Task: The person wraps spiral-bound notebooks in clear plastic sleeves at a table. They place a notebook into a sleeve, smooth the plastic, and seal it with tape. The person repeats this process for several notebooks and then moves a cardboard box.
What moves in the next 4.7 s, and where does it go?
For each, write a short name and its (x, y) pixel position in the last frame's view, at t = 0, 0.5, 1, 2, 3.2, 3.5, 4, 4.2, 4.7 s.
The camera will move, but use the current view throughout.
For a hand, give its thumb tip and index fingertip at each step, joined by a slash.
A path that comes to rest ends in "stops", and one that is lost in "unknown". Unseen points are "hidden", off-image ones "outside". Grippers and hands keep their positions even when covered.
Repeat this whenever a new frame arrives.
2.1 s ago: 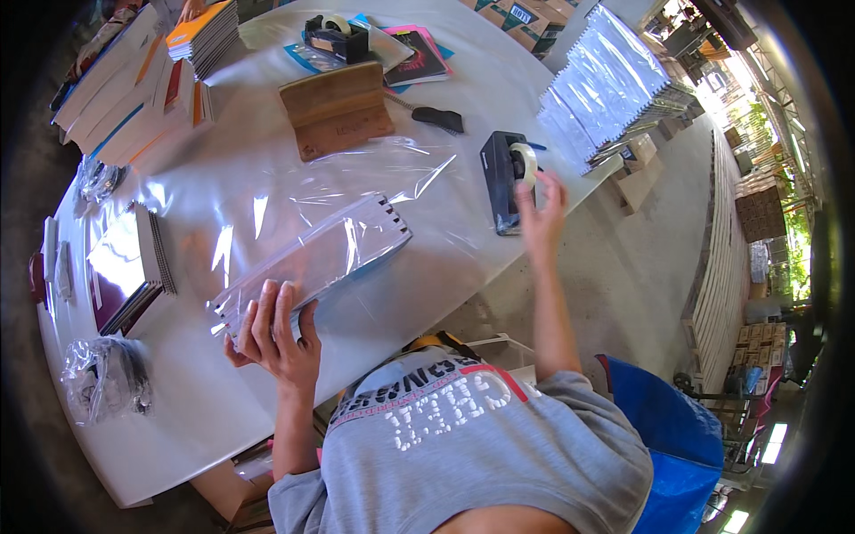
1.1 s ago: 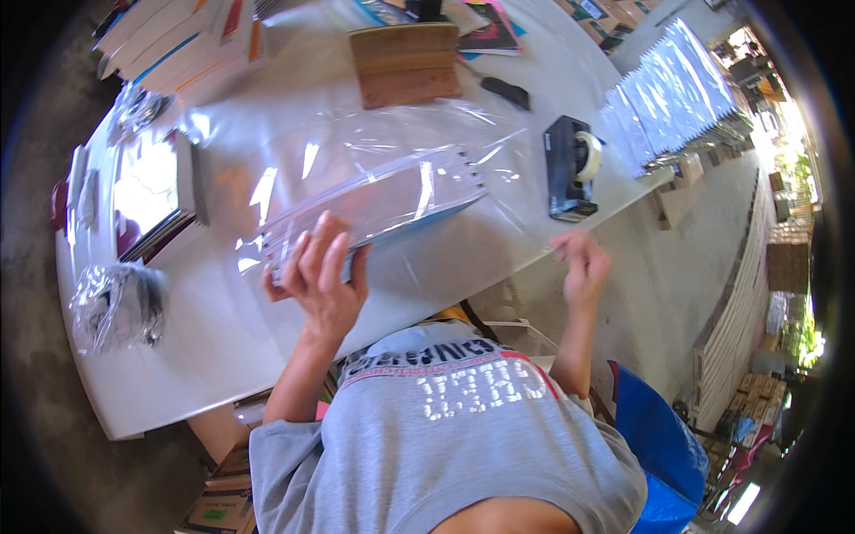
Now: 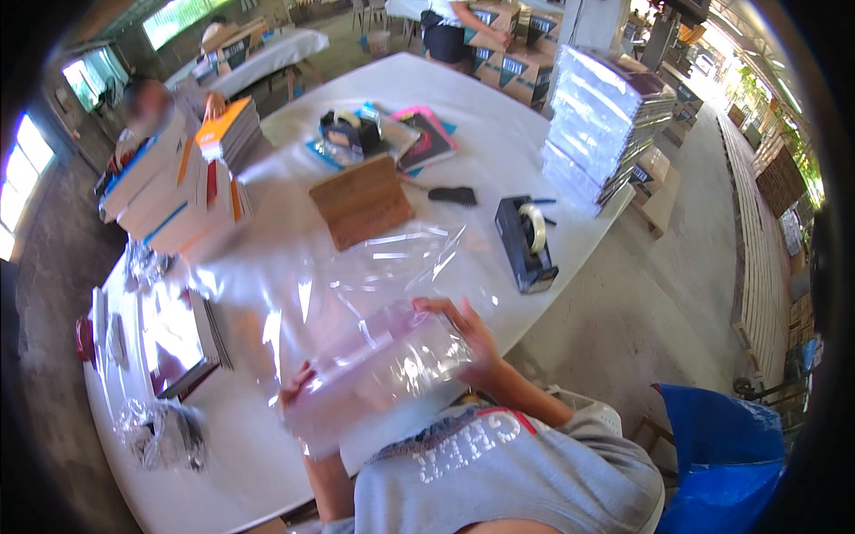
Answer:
plastic-wrapped bundle of spiral notebooks: (381, 374) (567, 61) (600, 62) hidden hidden hidden hidden hidden hidden
stack of spiral notebooks with blue and maroon covers: (178, 343) (178, 343) (178, 343) (188, 346) (344, 365) (372, 373) (340, 339) (350, 339) (356, 342)
clear plastic wrapping sheet: (374, 280) (374, 280) (374, 280) (374, 280) (374, 280) (374, 280) (374, 280) (374, 280) (329, 376)
left hand: (292, 397)/(307, 379) (391, 285)/(390, 266) (395, 423)/(368, 378) (281, 400)/(234, 397) (327, 420)/(268, 375) (369, 402)/(322, 379) (332, 357)/(312, 354) (300, 365)/(283, 364) (279, 410)/(257, 396)
right hand: (461, 302)/(420, 304) (654, 107)/(633, 90) (637, 56)/(640, 68) (210, 314)/(235, 323) (404, 381)/(389, 329) (408, 384)/(401, 356) (374, 341)/(377, 304) (371, 321)/(376, 307) (379, 332)/(389, 316)

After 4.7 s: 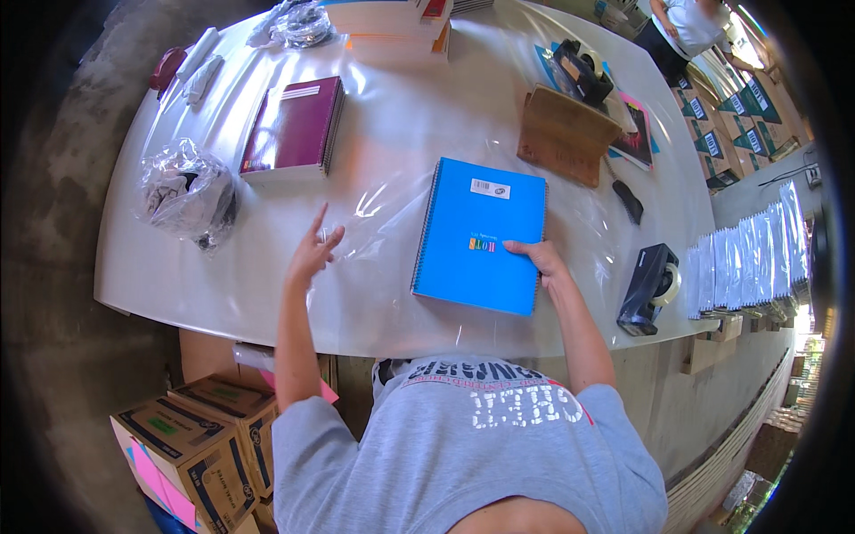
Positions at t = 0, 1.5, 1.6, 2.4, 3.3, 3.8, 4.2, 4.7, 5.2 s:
stack of spiral notebooks with blue and maroon covers: (481, 236) (481, 247) (482, 241) (481, 235) (478, 238) (471, 234) (464, 232) (463, 226) (477, 234)
clear plastic wrapping sheet: (434, 247) (450, 260) (449, 254) (453, 259) (470, 252) (485, 250) (489, 249) (491, 253) (480, 254)
left hand: (345, 240)/(330, 210) (459, 237)/(470, 209) (425, 211)/(441, 196) (450, 274)/(466, 227) (462, 269)/(502, 220) (467, 273)/(496, 228) (467, 273)/(495, 230) (479, 274)/(467, 213) (470, 246)/(464, 214)
right hand: (504, 245)/(510, 235) (480, 259)/(539, 222) (479, 262)/(540, 223) (487, 259)/(538, 231) (514, 264)/(517, 211) (545, 173)/(545, 158) (522, 78)/(515, 50) (499, 242)/(494, 236) (468, 255)/(433, 197)

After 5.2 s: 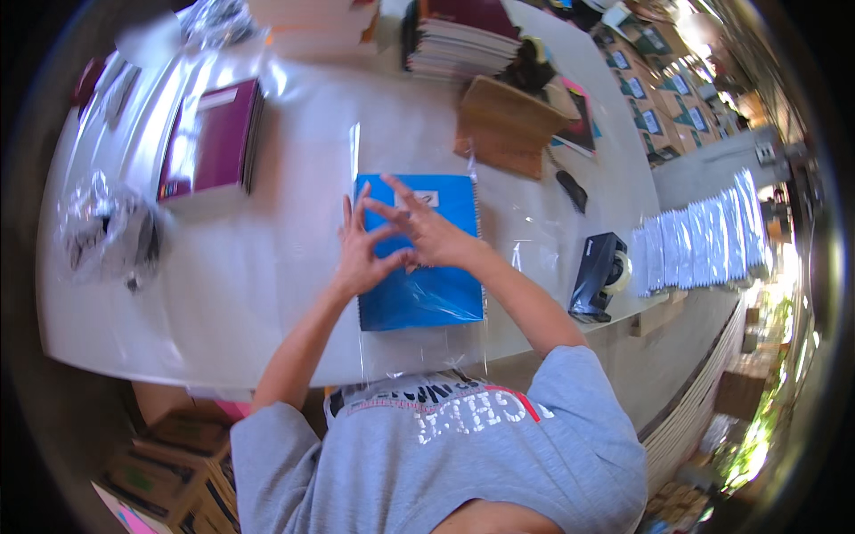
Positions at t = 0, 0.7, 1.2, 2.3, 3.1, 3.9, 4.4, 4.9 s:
stack of spiral notebooks with blue and maroon covers: (418, 251) (410, 248) (406, 248) (409, 248) (416, 249) (443, 253) (465, 280) (465, 279)
clear plastic wrapping sheet: (418, 254) (411, 256) (407, 253) (410, 255) (415, 258) (442, 269) (465, 276) (470, 302)
left hand: (410, 258)/(400, 222) (386, 260)/(385, 224) (384, 262)/(381, 225) (386, 264)/(385, 224) (398, 265)/(393, 214) (402, 311)/(371, 259) (391, 325)/(381, 302) (396, 328)/(433, 316)
right hand: (408, 266)/(366, 211) (645, 158)/(676, 148) (600, 291)/(592, 300) (607, 313)/(607, 309) (397, 242)/(414, 219) (482, 295)/(498, 241) (514, 316)/(569, 264) (514, 321)/(538, 279)

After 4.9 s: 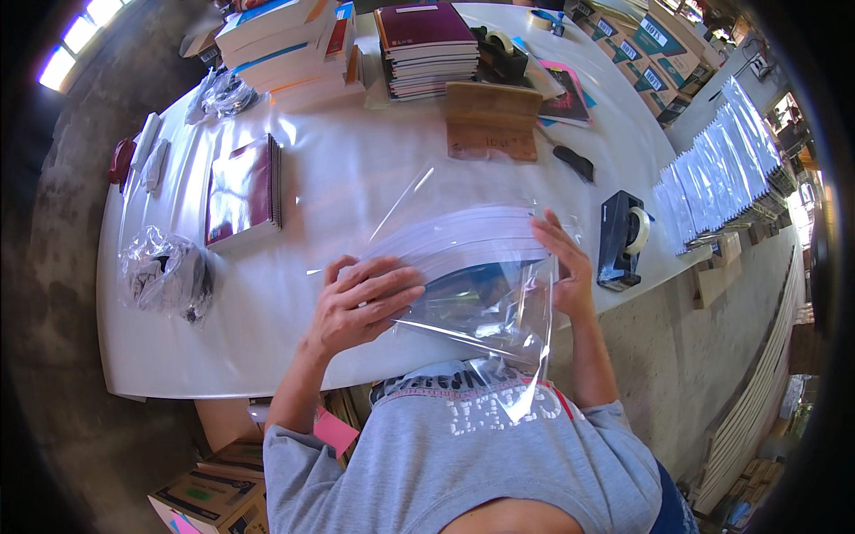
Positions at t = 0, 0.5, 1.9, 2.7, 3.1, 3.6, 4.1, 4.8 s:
clear plastic wrapping sheet: (461, 274) (465, 262) (469, 272) (450, 250) (447, 240) (449, 234) (453, 259) (454, 261)
left hand: (400, 307)/(419, 286) (418, 363)/(461, 250) (422, 362)/(468, 267) (442, 287)/(423, 266) (396, 198)/(392, 194) (417, 234)/(365, 130) (426, 255)/(416, 171) (425, 289)/(400, 261)
right hand: (516, 291)/(525, 242) (498, 311)/(483, 245) (443, 255)/(478, 247) (509, 260)/(509, 243) (491, 215)/(479, 181) (487, 217)/(483, 208) (483, 228)/(479, 221) (471, 271)/(480, 263)

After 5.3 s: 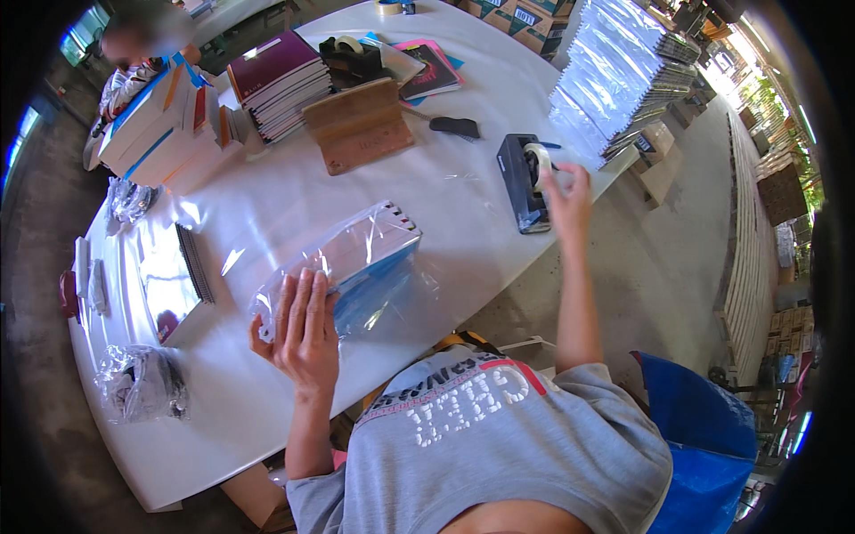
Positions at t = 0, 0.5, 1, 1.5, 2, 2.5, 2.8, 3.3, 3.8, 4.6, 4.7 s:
stack of spiral notebooks with blue and maroon covers: (341, 270) (339, 272) (334, 271) (345, 272) (333, 286) (355, 288) (312, 309) (348, 293) (334, 302) (347, 278) (347, 275)
clear plastic wrapping sheet: (343, 272) (344, 276) (335, 275) (345, 274) (342, 292) (355, 288) (310, 306) (359, 302) (347, 321) (355, 297) (357, 293)
left hand: (326, 294)/(319, 277) (325, 297)/(317, 277) (327, 296)/(305, 274) (347, 314)/(305, 268) (374, 261)/(344, 142) (351, 347)/(303, 311) (300, 332)/(234, 336) (319, 355)/(271, 345) (321, 361)/(284, 339) (336, 408)/(341, 287) (337, 409)/(341, 288)
right hand: (543, 171)/(559, 166) (565, 226)/(557, 230) (402, 323)/(403, 338) (353, 293)/(358, 308) (343, 358)/(316, 362) (414, 280)/(408, 226) (414, 269)/(397, 223) (433, 286)/(432, 234) (424, 324)/(379, 282) (564, 192)/(568, 193) (562, 195)/(563, 198)

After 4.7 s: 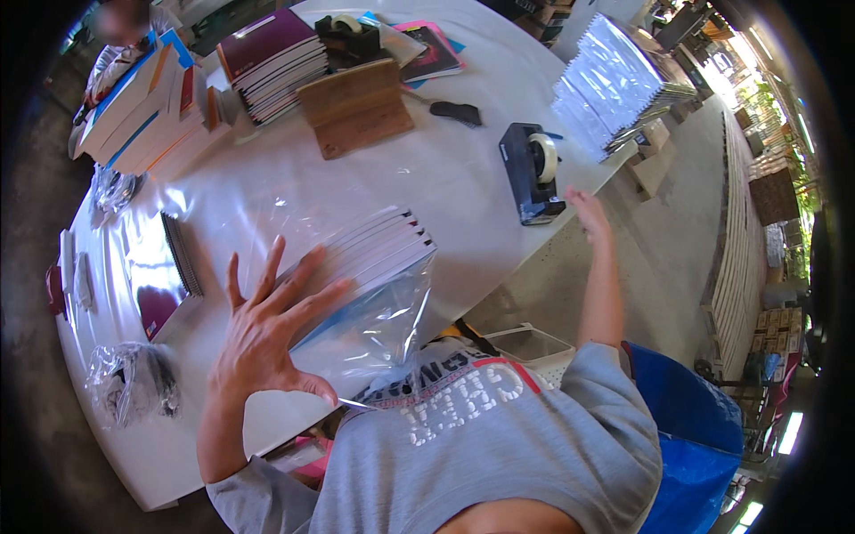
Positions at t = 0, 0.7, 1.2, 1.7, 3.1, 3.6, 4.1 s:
stack of spiral notebooks with blue and maroon covers: (353, 274) (353, 279) (346, 287) (331, 280) (342, 281) (343, 279) (331, 294)
clear plastic wrapping sheet: (363, 294) (358, 291) (350, 300) (331, 277) (333, 261) (334, 256) (328, 287)
left hand: (344, 417)/(345, 287) (357, 409)/(353, 293) (349, 407)/(351, 298) (324, 320)/(309, 298) (305, 276)/(270, 239) (302, 265)/(231, 200) (301, 297)/(292, 263)
right hand: (566, 188)/(566, 191) (503, 191)/(501, 196) (400, 247)/(417, 198) (376, 302)/(366, 293) (354, 248)/(347, 150) (355, 239)/(336, 170) (354, 253)/(343, 246)

